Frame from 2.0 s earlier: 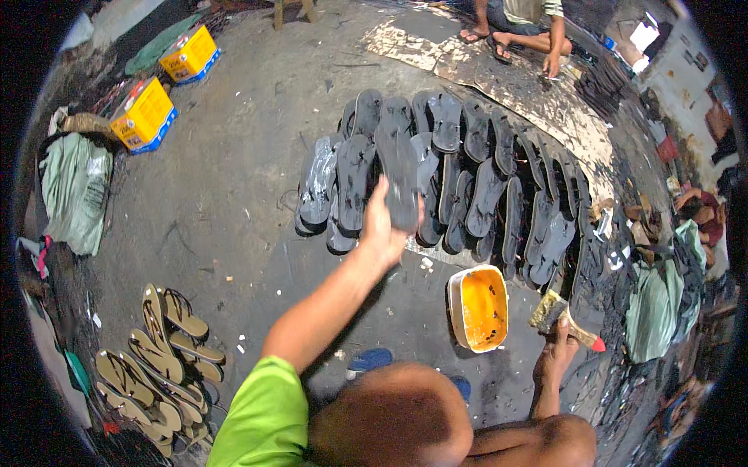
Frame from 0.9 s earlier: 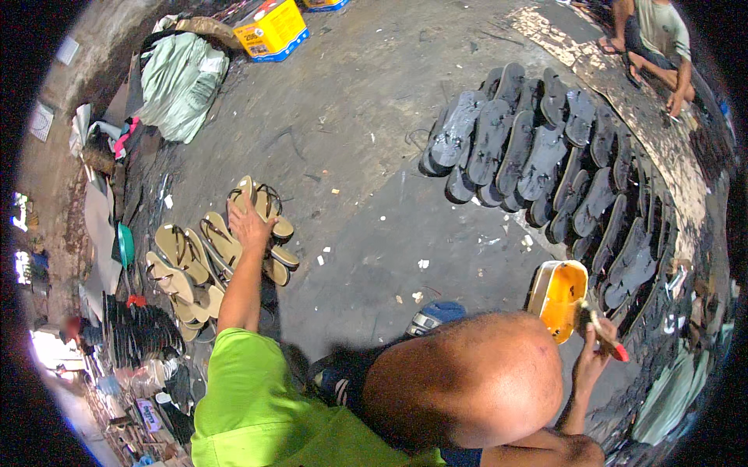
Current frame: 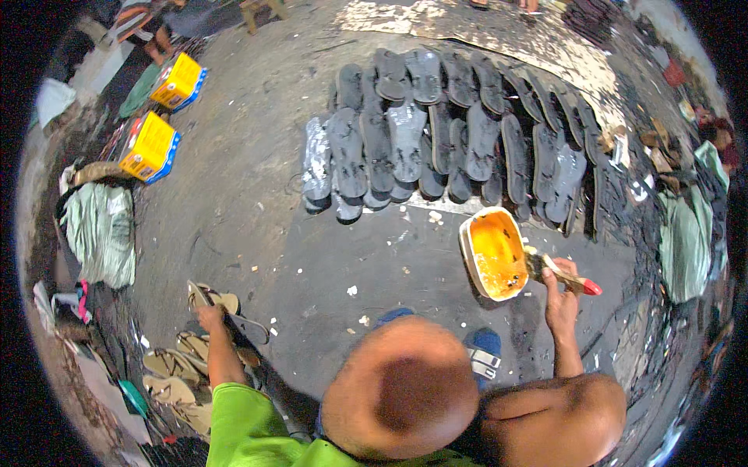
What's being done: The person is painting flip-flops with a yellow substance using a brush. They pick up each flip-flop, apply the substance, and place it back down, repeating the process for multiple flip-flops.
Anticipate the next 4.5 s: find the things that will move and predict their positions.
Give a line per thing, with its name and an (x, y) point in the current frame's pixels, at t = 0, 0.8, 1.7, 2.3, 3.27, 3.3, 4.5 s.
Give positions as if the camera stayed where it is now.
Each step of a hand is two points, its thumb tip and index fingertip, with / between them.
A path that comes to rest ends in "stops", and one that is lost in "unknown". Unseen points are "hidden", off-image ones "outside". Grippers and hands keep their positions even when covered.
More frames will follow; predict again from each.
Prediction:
paintbrush with red-tipped handle: (561, 274) (585, 253) (440, 315) (540, 287) (536, 261) (537, 259) (579, 269)
tan flip-flop with black sole: hidden hidden hidden hidden (197, 297) (198, 284) (464, 165)
tan flip-flop with black sole: (203, 301) (272, 260) (344, 297) stops
tan flip-flop with black sole: hidden (259, 237) (369, 295) stops
tan flip-flop with black sole: hidden (234, 311) (277, 233) stops
tan flip-flop with black sole: hidden (195, 363) (226, 313) (236, 287) (311, 281) stops
tan flip-flop with black sole: hidden hidden (246, 298) (287, 282) (324, 317) (324, 317) hidden
left hand: (224, 304)/(195, 305) (277, 292)/(252, 270) (206, 305)/(201, 321) (241, 292)/(231, 277) (238, 310)/(213, 306) (235, 306)/(211, 300) (468, 159)/(478, 162)
right hand: (548, 271)/(552, 265) (578, 249)/(576, 244) (494, 328)/(468, 296) (486, 268)/(486, 265) (524, 266)/(531, 259) (523, 266)/(529, 259) (564, 263)/(554, 257)

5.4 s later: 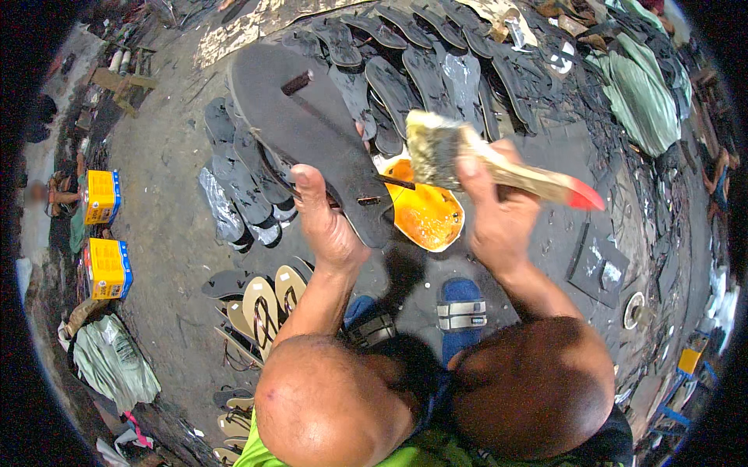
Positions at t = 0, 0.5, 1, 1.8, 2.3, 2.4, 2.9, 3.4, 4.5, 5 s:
paintbrush with red-tipped handle: (500, 167) (478, 127) (483, 129) (507, 175) (441, 200) (446, 193) (479, 225) (502, 190) (461, 189) (481, 127)
tan flip-flop with black sole: (310, 138) (365, 153) (372, 168) (222, 150) (261, 163) stops
tan flip-flop with black sole: (313, 310) (313, 310) (313, 310) (313, 310) (313, 310) (313, 310) (310, 299) (276, 173) (318, 113) (375, 159)
left hand: (289, 174)/(334, 126) (352, 185)/(375, 171) (336, 175)/(395, 161) (209, 163)/(230, 144) (267, 236)/(255, 226) (305, 296)/(271, 279) (312, 315)/(282, 307) (243, 204)/(285, 176) (309, 159)/(342, 131) (375, 198)/(384, 174)
right hand: (448, 161)/(452, 149) (420, 134)/(415, 128) (443, 134)/(447, 115) (489, 181)/(490, 172) (439, 200)/(446, 183) (436, 197)/(444, 180) (467, 235)/(475, 227) (474, 197)/(467, 192) (406, 201)/(409, 186) (430, 126)/(431, 120)

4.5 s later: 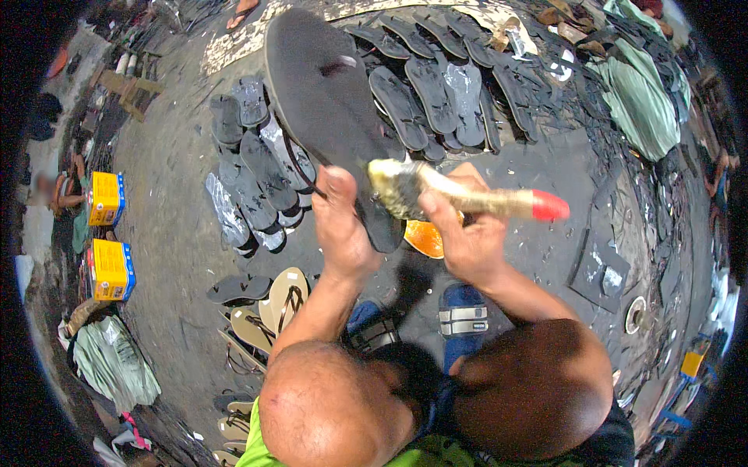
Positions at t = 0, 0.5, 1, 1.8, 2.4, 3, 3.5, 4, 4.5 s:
paintbrush with red-tipped handle: (465, 197) (484, 139) (524, 118) (454, 203) (538, 127) (436, 205) (467, 233) (498, 206) (451, 174)
tan flip-flop with black sole: (333, 123) (384, 168) (407, 188) (380, 121) (509, 80) (487, 97) stops
tan flip-flop with black sole: (332, 298) (332, 298) (332, 298) (332, 298) (332, 298) (350, 255) (342, 229) (284, 155) (323, 133)
left hand: (323, 166)/(354, 140) (384, 206)/(392, 183) (368, 210)/(403, 190) (383, 153)/(385, 137) (334, 303)/(300, 285) (327, 251)/(317, 233) (353, 256)/(325, 239) (263, 174)/(308, 150) (313, 160)/(337, 152)
right hand: (413, 209)/(416, 194) (437, 137)/(438, 132) (464, 129)/(470, 116) (425, 215)/(446, 173) (518, 128)/(541, 123) (428, 217)/(427, 197) (461, 242)/(470, 233) (476, 213)/(472, 202) (418, 181)/(415, 169)

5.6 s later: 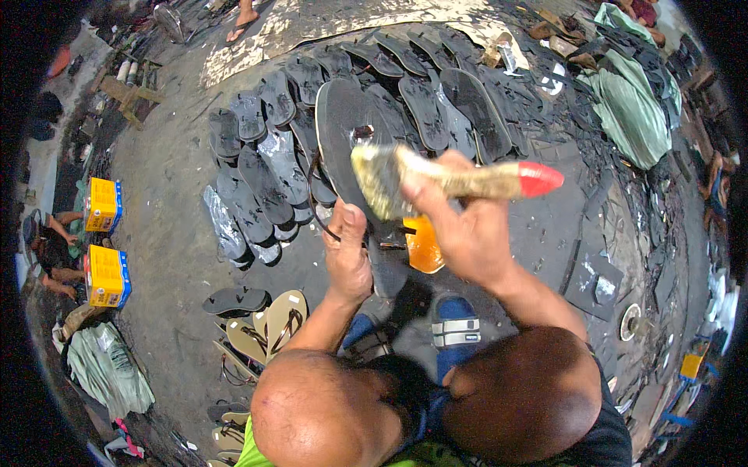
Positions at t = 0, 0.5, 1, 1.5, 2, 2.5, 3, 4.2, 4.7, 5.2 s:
paintbrush with red-tipped handle: (453, 180) (470, 178) (566, 220) (441, 221) (486, 209) (479, 236) (471, 244) (450, 194) (499, 183) (501, 140)
tan flip-flop with black sole: (356, 169) (396, 210) (431, 109) (430, 94) stops
tan flip-flop with black sole: (236, 301) (236, 301) (236, 301) (236, 301) (243, 298) (332, 291) (357, 295) (347, 149) (352, 151) (419, 192)
left hand: (356, 206)/(371, 225) (363, 208)/(386, 203) (413, 90)/(441, 95) (311, 248)/(292, 236) (240, 289)/(234, 311) (324, 312)/(312, 300) (360, 324)/(339, 296) (320, 172)/(372, 152) (349, 184)/(366, 166) (391, 202)/(414, 193)
right hand: (416, 172)/(418, 159) (435, 181)/(441, 175) (563, 215)/(554, 210) (434, 229)/(439, 209) (466, 215)/(470, 208) (458, 246)/(462, 238) (457, 249)/(462, 242) (410, 205)/(407, 188) (453, 183)/(454, 174) (449, 131)/(453, 126)

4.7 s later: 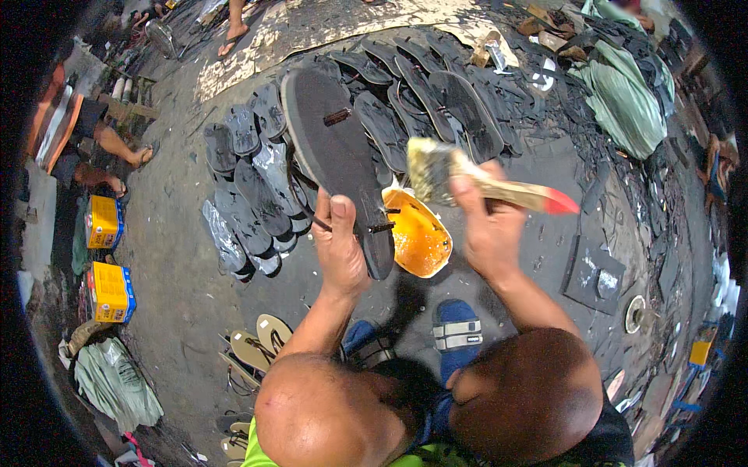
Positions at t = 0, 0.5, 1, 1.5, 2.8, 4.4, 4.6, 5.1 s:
paintbrush with red-tipped handle: (489, 186) (485, 142) (425, 211) (527, 207) (470, 230) (475, 257) (490, 201) (439, 196)
tan flip-flop with black sole: (337, 163) (406, 200) (360, 190) (375, 161) (379, 105) stops
tan flip-flop with black sole: (275, 334) (275, 334) (275, 334) (275, 334) (275, 345) (335, 278) (255, 230) (318, 163)
left hand: (339, 196)/(356, 176) (381, 211)/(405, 200) (326, 199)/(377, 189) (361, 155)/(387, 151) (310, 362)/(271, 356) (355, 299)/(330, 278) (265, 237)/(283, 230) (297, 190)/(343, 162)
right hand: (442, 189)/(443, 179) (431, 137)/(435, 132) (395, 228)/(393, 206) (507, 206)/(504, 201) (457, 241)/(463, 238) (468, 266)/(470, 257) (470, 208)/(465, 204) (408, 206)/(408, 196)

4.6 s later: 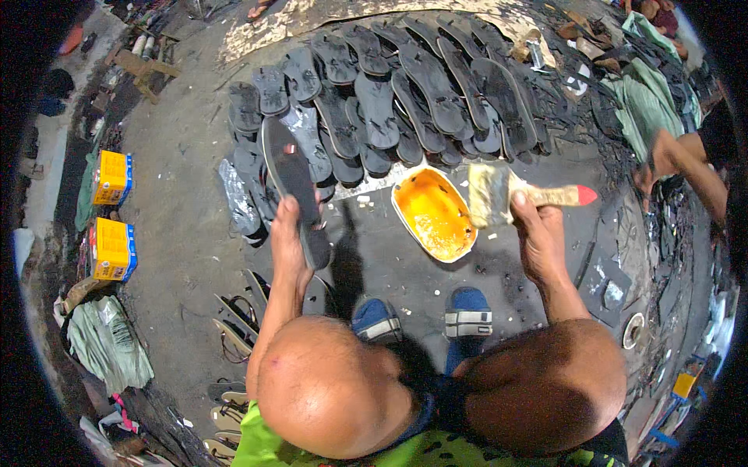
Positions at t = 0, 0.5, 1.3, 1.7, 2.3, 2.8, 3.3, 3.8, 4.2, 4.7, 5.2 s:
paintbrush with red-tipped handle: (528, 195) (485, 181) (519, 132) (514, 165) (517, 156) (519, 149) (531, 188) (460, 209) (533, 177) (488, 166) (494, 190)
tan flip-flop with black sole: (294, 187) (401, 120) (447, 154) (439, 154) (460, 168) (441, 182) (341, 129) (393, 106) (349, 117) (356, 123) (382, 120)
left hand: (293, 199)/(311, 194) (347, 151)/(392, 131) (428, 186)/(429, 157) (424, 174)/(440, 161) (427, 187)/(447, 175) (386, 180)/(435, 178) (307, 145)/(361, 123) (372, 160)/(426, 139) (336, 146)/(369, 108) (334, 160)/(382, 121) (353, 153)/(398, 129)
right hand: (510, 198)/(502, 194) (454, 185)/(454, 176) (477, 130)/(480, 120) (476, 155)/(478, 144) (470, 137)/(483, 115) (485, 153)/(486, 126) (510, 178)/(503, 160) (412, 238)/(450, 180) (521, 170)/(492, 151) (463, 165)/(463, 166) (467, 183)/(455, 180)

